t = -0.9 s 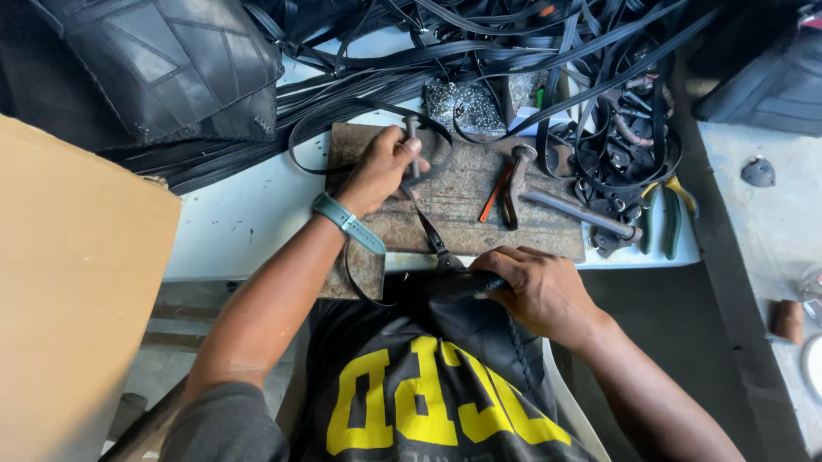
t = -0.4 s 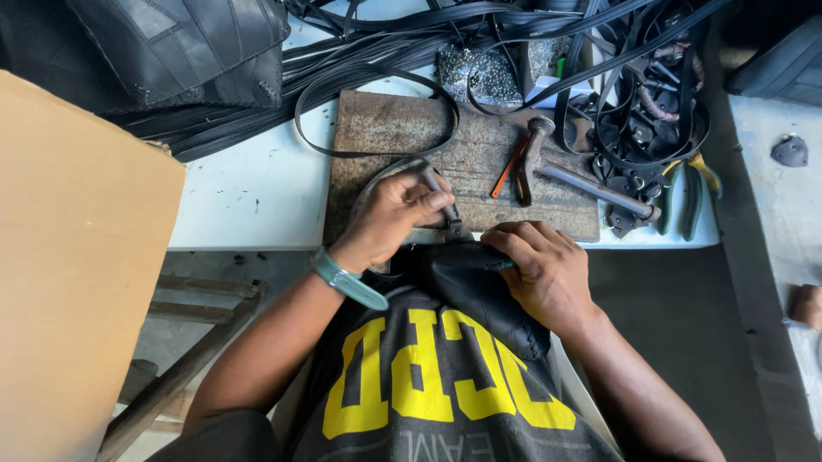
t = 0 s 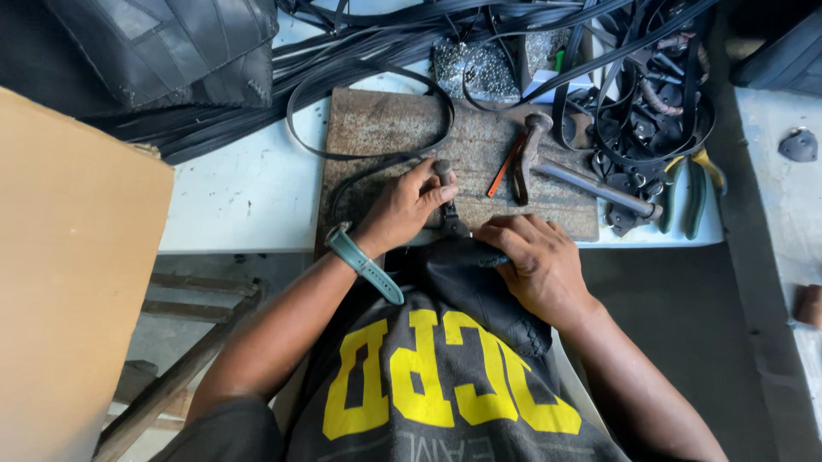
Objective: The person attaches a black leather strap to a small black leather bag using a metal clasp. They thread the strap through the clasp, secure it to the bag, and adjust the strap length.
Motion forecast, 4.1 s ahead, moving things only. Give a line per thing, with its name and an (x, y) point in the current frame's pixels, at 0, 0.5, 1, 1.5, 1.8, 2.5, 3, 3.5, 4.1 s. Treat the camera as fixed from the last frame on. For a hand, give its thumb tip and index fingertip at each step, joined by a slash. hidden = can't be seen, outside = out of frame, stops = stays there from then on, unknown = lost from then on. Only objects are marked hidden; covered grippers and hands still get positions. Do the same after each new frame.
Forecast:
metal rivet punch: (444, 184) (454, 190) (461, 188) (456, 188) (456, 189) (438, 61) (421, 66) hidden hidden
metal claw hammer: (572, 176) (572, 176) (558, 167) (540, 126) (750, 104) (573, 160) (576, 172) stops
small black leather bag: (478, 285) (476, 285) (499, 268) (499, 268) (499, 268) (499, 268) (499, 268) (446, 105) (416, 93)
black leather strap: (379, 157) (379, 157) (379, 157) (379, 157) (379, 157) (379, 157) (379, 157) (326, 82) outside
left hand: (455, 188)/(451, 178) (457, 202)/(457, 187) (461, 204)/(458, 188) (453, 204)/(455, 184) (453, 204)/(452, 188) (412, 73)/(421, 65) (419, 72)/(423, 54) (412, 220)/(369, 99) (307, 66)/(330, 15)
right hand: (497, 266)/(478, 233) (490, 266)/(484, 232) (562, 177)/(571, 159) (549, 139)/(552, 127) (820, 38)/(798, 39) (576, 176)/(583, 152) (554, 206)/(560, 167) (427, 134)/(470, 50) (487, 147)/outside

